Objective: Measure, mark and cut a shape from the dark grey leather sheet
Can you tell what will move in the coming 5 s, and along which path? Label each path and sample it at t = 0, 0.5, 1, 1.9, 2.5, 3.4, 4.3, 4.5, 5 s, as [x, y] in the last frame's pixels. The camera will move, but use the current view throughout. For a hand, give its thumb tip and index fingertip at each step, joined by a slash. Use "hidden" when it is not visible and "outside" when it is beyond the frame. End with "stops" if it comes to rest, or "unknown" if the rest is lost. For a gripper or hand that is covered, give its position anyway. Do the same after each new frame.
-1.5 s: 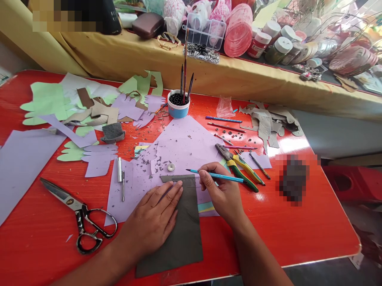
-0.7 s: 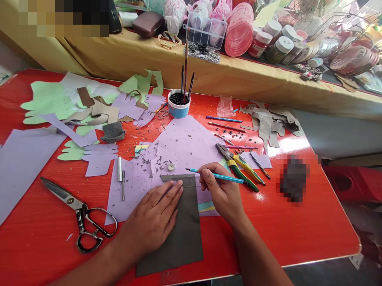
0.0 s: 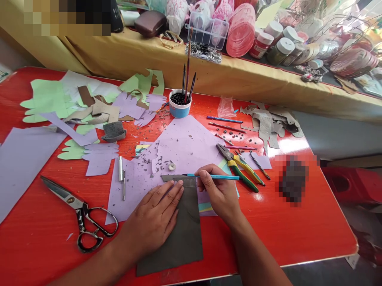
light blue pencil: [212, 176] [197, 174] [191, 172] [190, 171] [189, 171] [190, 171] [191, 172] [190, 172] [202, 172]
right hand: [201, 170]/[197, 179] [185, 170]/[185, 181] [181, 167]/[183, 179] [180, 168]/[181, 178] [179, 169]/[179, 178] [179, 169]/[180, 179] [178, 170]/[179, 179] [178, 170]/[179, 179] [189, 169]/[191, 179]

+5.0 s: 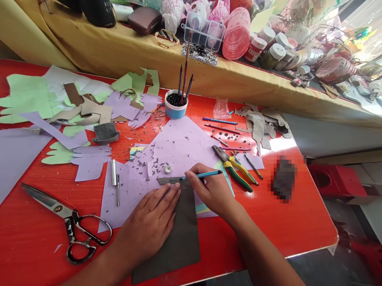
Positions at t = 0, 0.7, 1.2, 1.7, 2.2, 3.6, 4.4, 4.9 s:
light blue pencil: [201, 176] [225, 177] [220, 166] [232, 139] [230, 123] [225, 131] stops
clear plastic ruler: [186, 185] [186, 185] [186, 185] [186, 185] [186, 185] [180, 176] [151, 132] [146, 133]
large black-handled scissors: [66, 214] [66, 214] [66, 214] [66, 214] [66, 214] [66, 214] [66, 214] [70, 221]
left hand: [174, 210]/[183, 191] [174, 209]/[182, 191] [170, 212]/[182, 196] [166, 210]/[178, 198] [167, 209]/[177, 196] [161, 180]/[158, 183] [139, 141]/[138, 143] [73, 228]/[85, 214]
right hand: [187, 172]/[189, 182] [211, 171]/[210, 181] [215, 163]/[206, 157] [238, 145]/[234, 145] [233, 131]/[236, 132] [203, 178]/[199, 171] [199, 208]/[192, 207] [195, 211]/[190, 208]

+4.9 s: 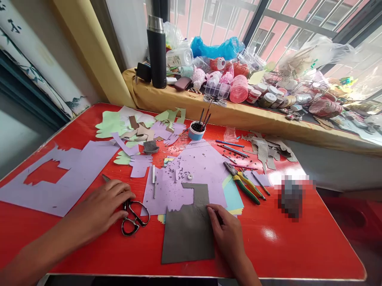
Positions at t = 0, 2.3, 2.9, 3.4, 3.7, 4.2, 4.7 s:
large black-handled scissors: [124, 203] [133, 231] [154, 229] [201, 214] [193, 221] [201, 223] [211, 227]
left hand: [128, 207]/[133, 200] [138, 233]/[129, 242] [174, 223]/[158, 249] [190, 224]/[194, 205] [200, 209]/[194, 211] [213, 216]/[207, 220] [223, 219]/[217, 223]
right hand: [211, 208]/[206, 208] [151, 235]/[146, 226] [170, 244]/[163, 223] [200, 239]/[199, 214] [191, 252]/[190, 220] [202, 254]/[200, 218] [201, 262]/[213, 220]

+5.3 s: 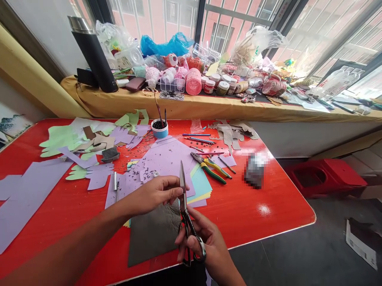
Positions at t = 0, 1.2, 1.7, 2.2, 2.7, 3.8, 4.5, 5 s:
large black-handled scissors: [184, 211] [195, 203] [195, 206] [184, 216] [142, 223] [121, 222] [125, 217] [126, 221]
dark grey leather sheet: [154, 233] [157, 224] [155, 226] [94, 160] [83, 188] [53, 159] [79, 159] [87, 156]
left hand: [186, 190]/[187, 195] [171, 184]/[175, 180] [164, 193]/[166, 193] [69, 160]/[71, 157] [62, 207]/[72, 196] [60, 154]/[73, 151] [85, 158]/[82, 156] [86, 152]/[81, 148]
right hand: [189, 240]/[181, 205] [203, 220]/[189, 196] [203, 224]/[190, 200] [196, 246]/[180, 211] [142, 261]/[143, 219] [119, 265]/[126, 212] [123, 263]/[130, 208] [123, 272]/[130, 213]

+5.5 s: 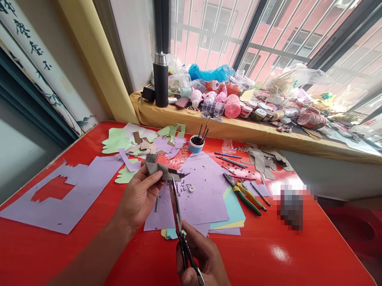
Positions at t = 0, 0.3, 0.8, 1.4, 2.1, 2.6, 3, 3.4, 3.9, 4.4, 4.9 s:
dark grey leather sheet: [164, 170] [165, 178] [170, 186] [168, 190] [160, 186] [162, 186] stops
left hand: [163, 170]/[160, 165] [166, 177]/[163, 172] [167, 186]/[165, 184] [171, 192]/[178, 205] [169, 187]/[167, 198] [174, 188]/[171, 201] [176, 188]/[173, 199] [177, 187]/[174, 200] stops
right hand: [186, 281]/[178, 220] [188, 279]/[178, 216] [182, 279]/[179, 217] [186, 270]/[182, 217] [184, 281]/[180, 223] [184, 278]/[181, 222] [186, 277]/[181, 220] [185, 275]/[183, 220] [183, 276]/[181, 221] [182, 275]/[180, 220] [181, 271]/[183, 218]

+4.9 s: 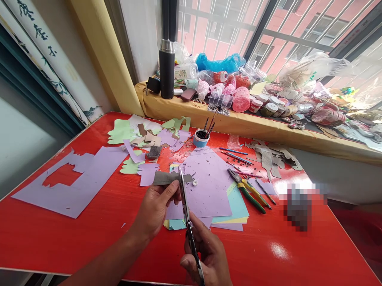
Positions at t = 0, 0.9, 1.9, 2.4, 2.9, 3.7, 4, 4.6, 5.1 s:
large black-handled scissors: [188, 222] [188, 221] [196, 215] [198, 213] [207, 214] [208, 222] [205, 227] [196, 237] [193, 233]
dark grey leather sheet: [168, 178] [169, 178] [170, 177] [147, 145] [204, 144] [207, 174] [205, 176] [202, 179] [202, 179]
left hand: [182, 181]/[180, 192] [182, 179]/[180, 190] [174, 180]/[173, 185] [161, 154]/[164, 150] [204, 160]/[207, 154] [191, 180]/[188, 181] [189, 176]/[185, 183] [186, 180]/[185, 182] [186, 182]/[184, 182]
right hand: [183, 262]/[186, 211] [182, 250]/[186, 212] [193, 236]/[192, 205] [197, 230]/[196, 203] [206, 229]/[204, 204] [208, 234]/[207, 213] [206, 243]/[202, 217] [202, 270]/[192, 228] [197, 264]/[189, 225]

